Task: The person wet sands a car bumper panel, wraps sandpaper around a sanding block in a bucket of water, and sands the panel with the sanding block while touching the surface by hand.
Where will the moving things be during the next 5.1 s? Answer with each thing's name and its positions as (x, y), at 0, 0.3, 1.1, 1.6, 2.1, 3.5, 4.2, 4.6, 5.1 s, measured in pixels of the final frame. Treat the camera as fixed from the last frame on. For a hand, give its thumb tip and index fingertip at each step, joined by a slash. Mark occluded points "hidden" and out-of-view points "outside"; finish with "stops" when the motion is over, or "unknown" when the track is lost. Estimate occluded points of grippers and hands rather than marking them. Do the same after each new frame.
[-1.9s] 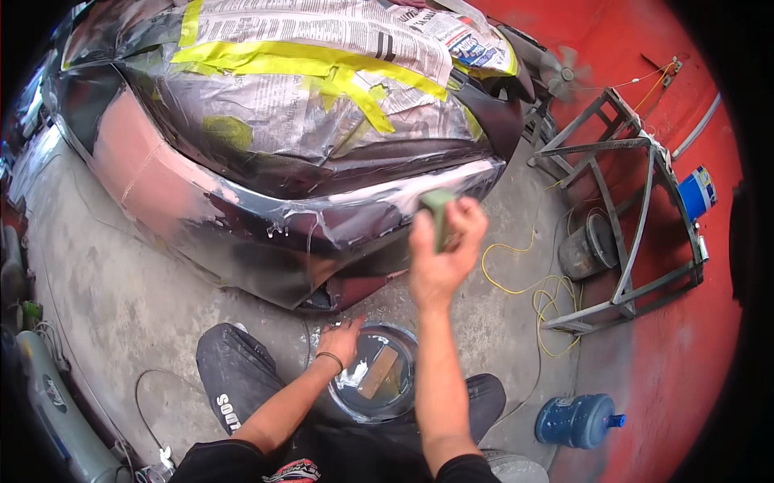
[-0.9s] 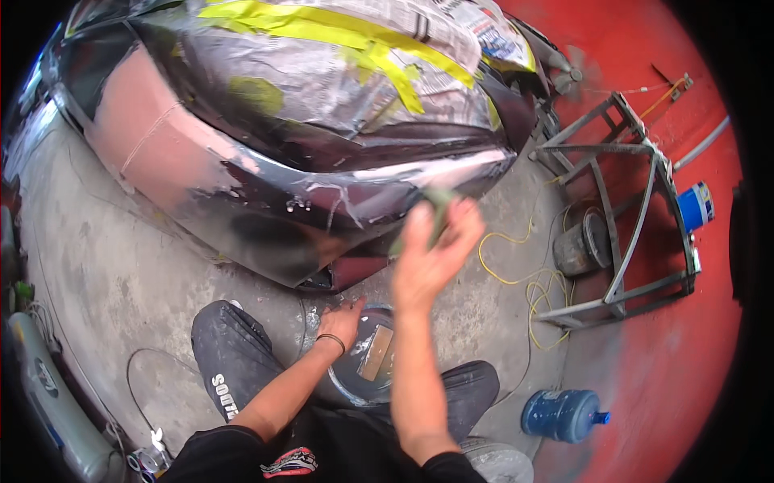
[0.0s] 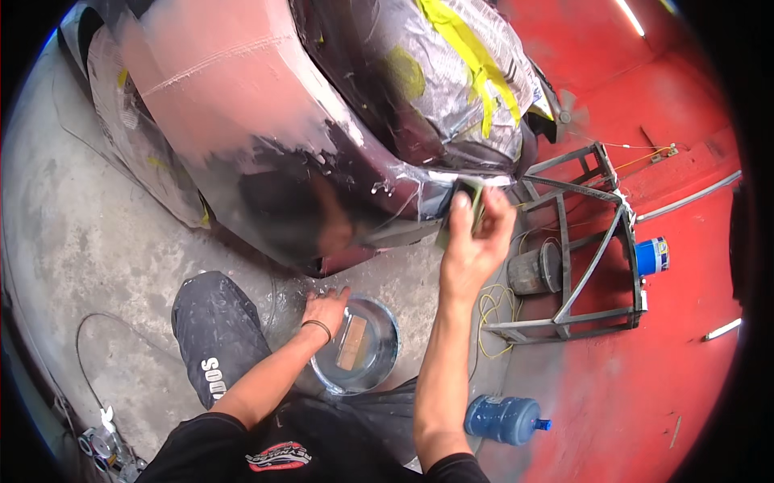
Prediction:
green sanding block: (469, 205) (484, 199) (477, 205) (523, 201) (502, 201) (491, 196) (516, 205) (502, 210) (431, 220)
dark sandpaper piece: (461, 197) (475, 192) (466, 205) (521, 193) (498, 192) (481, 181) (512, 195) (500, 201) (422, 219)
left hand: (332, 314)/(343, 290) (334, 309)/(344, 291) (334, 314)/(343, 291) (340, 315)/(349, 295) (333, 315)/(342, 293) (326, 309)/(333, 293) (328, 302)/(333, 288) (327, 301)/(331, 288) (312, 297)/(314, 283)
right hand: (452, 205)/(479, 197) (467, 198)/(487, 196) (474, 205)/(496, 194) (512, 197)/(524, 196) (487, 197)/(503, 195) (472, 188)/(493, 182) (484, 199)/(498, 196) (483, 197)/(497, 197) (429, 209)/(455, 208)

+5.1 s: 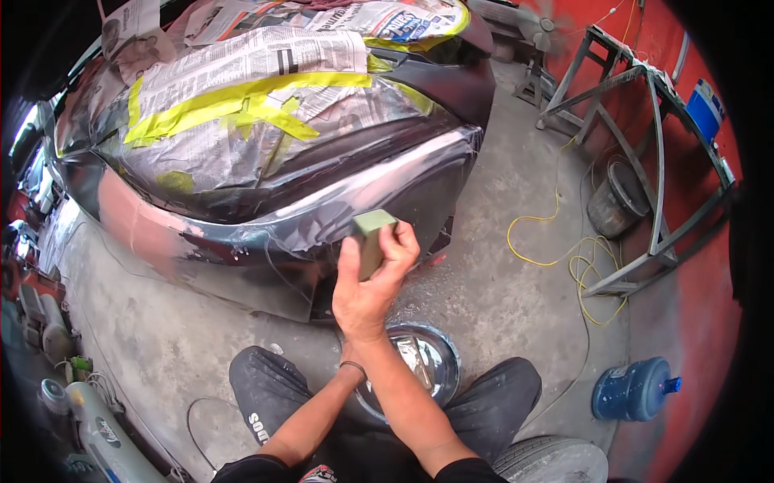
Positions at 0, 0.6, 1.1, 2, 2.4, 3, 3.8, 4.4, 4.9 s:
green sanding block: (373, 238) (512, 161) (423, 198) (404, 200) (389, 216) (307, 245) (382, 254) (493, 292) (465, 283)
dark sandpaper piece: (360, 243) (504, 151) (411, 189) (390, 194) (374, 211) (371, 232) (368, 256) (483, 288) (453, 280)
left hand: (374, 338)/(374, 324) (390, 339)/(394, 323) (385, 345)/(390, 323) (394, 344)/(397, 324) (393, 342)/(398, 324) (394, 345)/(398, 322) (404, 355)/(412, 341) (409, 354)/(401, 346) (390, 247)/(416, 183)
right hand: (364, 229)/(398, 211) (486, 156)/(504, 153) (401, 203)/(424, 179) (388, 205)/(406, 185) (369, 215)/(390, 188) (295, 243)/(305, 213) (378, 263)/(392, 238) (482, 296)/(494, 279) (454, 290)/(467, 270)

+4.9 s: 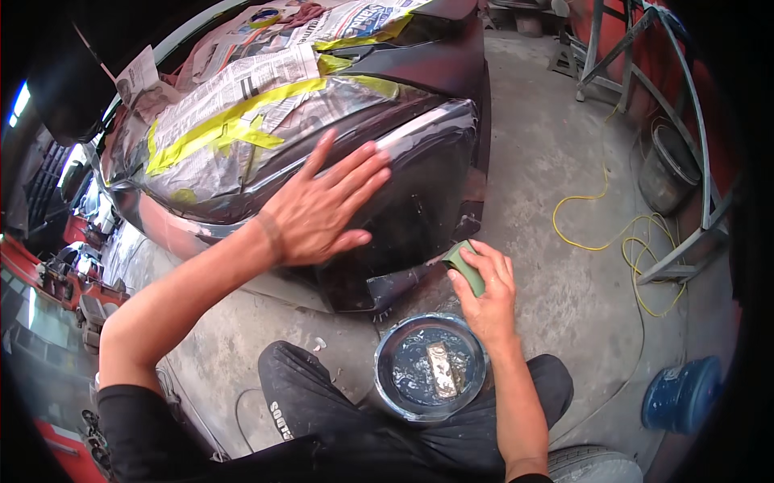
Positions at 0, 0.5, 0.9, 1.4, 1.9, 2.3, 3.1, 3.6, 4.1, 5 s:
green sanding block: (466, 268) (476, 272) (447, 341) (469, 361) (492, 382) (473, 345) (466, 344) (450, 341) (491, 347) (455, 335)
dark sandpaper piece: (452, 266) (463, 267) (470, 299) (476, 335) (480, 365) (471, 333) (463, 346) (449, 327) (468, 344) (454, 310)
left hand: (368, 235)/(385, 168) (457, 165)/(473, 118) (344, 269)/(356, 204) (440, 368)/(441, 363) (458, 359)/(464, 346) (454, 340)/(462, 334) (447, 332)/(460, 348) (441, 316)/(465, 341) (459, 341)/(470, 340) (446, 325)/(463, 302)
right hand: (456, 276)/(466, 253) (466, 276)/(477, 255) (441, 343)/(448, 331) (446, 378)/(457, 359) (482, 360)/(494, 355) (469, 323)/(480, 317) (466, 339)/(475, 325) (464, 370)/(434, 339) (504, 375)/(487, 333) (447, 355)/(464, 322)

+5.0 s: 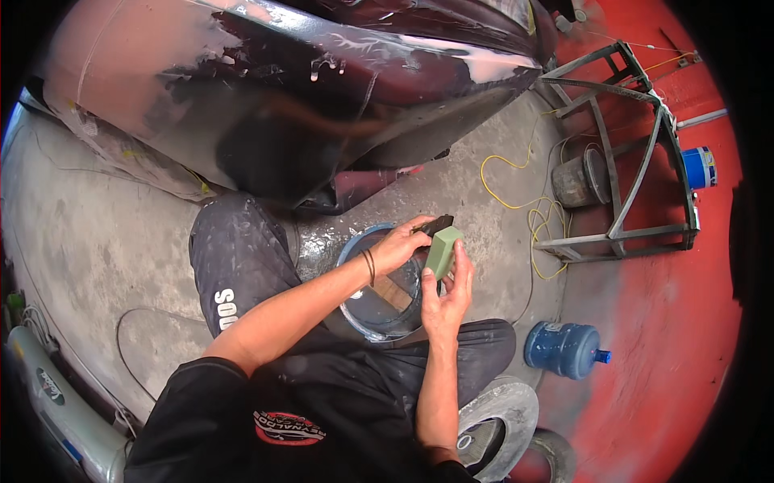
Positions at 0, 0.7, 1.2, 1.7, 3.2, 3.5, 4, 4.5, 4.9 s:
green sanding block: (443, 252) (436, 250) (434, 248) (439, 271) (501, 87) (496, 85) (507, 88) (497, 94) (515, 96)
dark sandpaper piece: (434, 227) (453, 230) (423, 249) (442, 255) (482, 74) (474, 68) (492, 73) (479, 86) (497, 88)
left hand: (427, 241)/(441, 220) (433, 225)/(450, 224) (423, 219)/(444, 225) (442, 253)/(448, 233) (395, 290)/(390, 280) (394, 289)/(389, 278) unknown
right hand: (428, 272)/(458, 241) (420, 270)/(449, 243) (422, 272)/(449, 245) (437, 267)/(452, 250) (468, 89)/(493, 62) (466, 92)/(488, 63) (475, 98)/(499, 65) (492, 93)/(506, 66) (508, 93)/(519, 71)

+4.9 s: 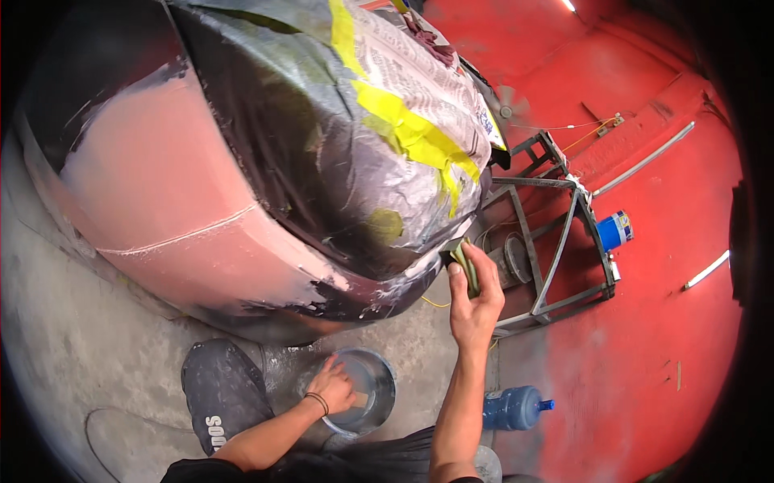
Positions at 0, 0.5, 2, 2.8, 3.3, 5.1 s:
green sanding block: (466, 266) (491, 229) (487, 236) (493, 238) (473, 258) (497, 244)
dark sandpaper piece: (452, 260) (482, 225) (479, 233) (485, 232) (462, 252) (489, 236)
right hand: (460, 263)/(471, 245) (483, 231)/(488, 218) (484, 234)/(488, 221) (482, 237)/(489, 224) (472, 251)/(481, 236) (479, 250)/(487, 235)

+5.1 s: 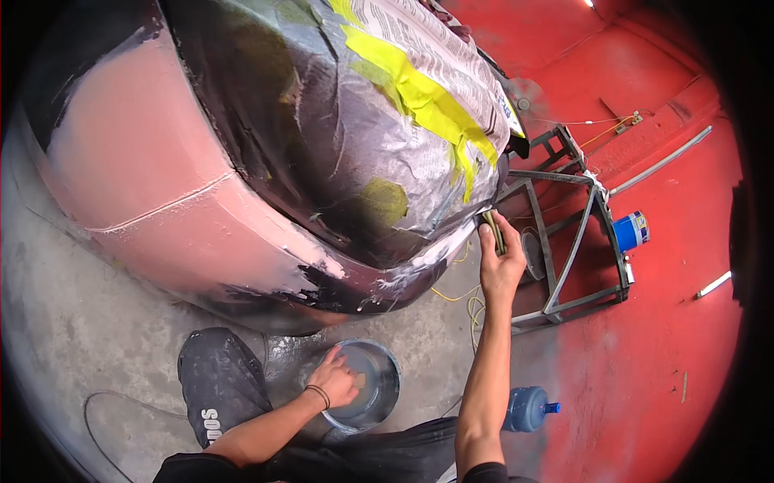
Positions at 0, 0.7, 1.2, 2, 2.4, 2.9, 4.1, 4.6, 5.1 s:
green sanding block: (493, 232) (438, 257) (436, 324) (415, 335) hidden hidden (381, 366) (441, 316) (461, 240)
dark sandpaper piece: (485, 223) (426, 250) (429, 319) (408, 332) hidden hidden (379, 366) (437, 313) (452, 232)
left hand: (352, 388)/(346, 377) (341, 386)/(338, 375) (414, 309)/(427, 256) (450, 258)/(462, 214) (389, 381)/(401, 346) (350, 380)/(350, 370) (343, 383)/(342, 375) (343, 387)/(338, 380) (337, 388)/(324, 381)
right hand: (474, 238)/(483, 223) (437, 257)/(453, 232) (427, 323)/(439, 308) (407, 338)/(413, 325) (333, 369)/(336, 360) (352, 390)/(360, 383) (378, 364)/(380, 359) (435, 311)/(451, 296) (447, 245)/(467, 231)

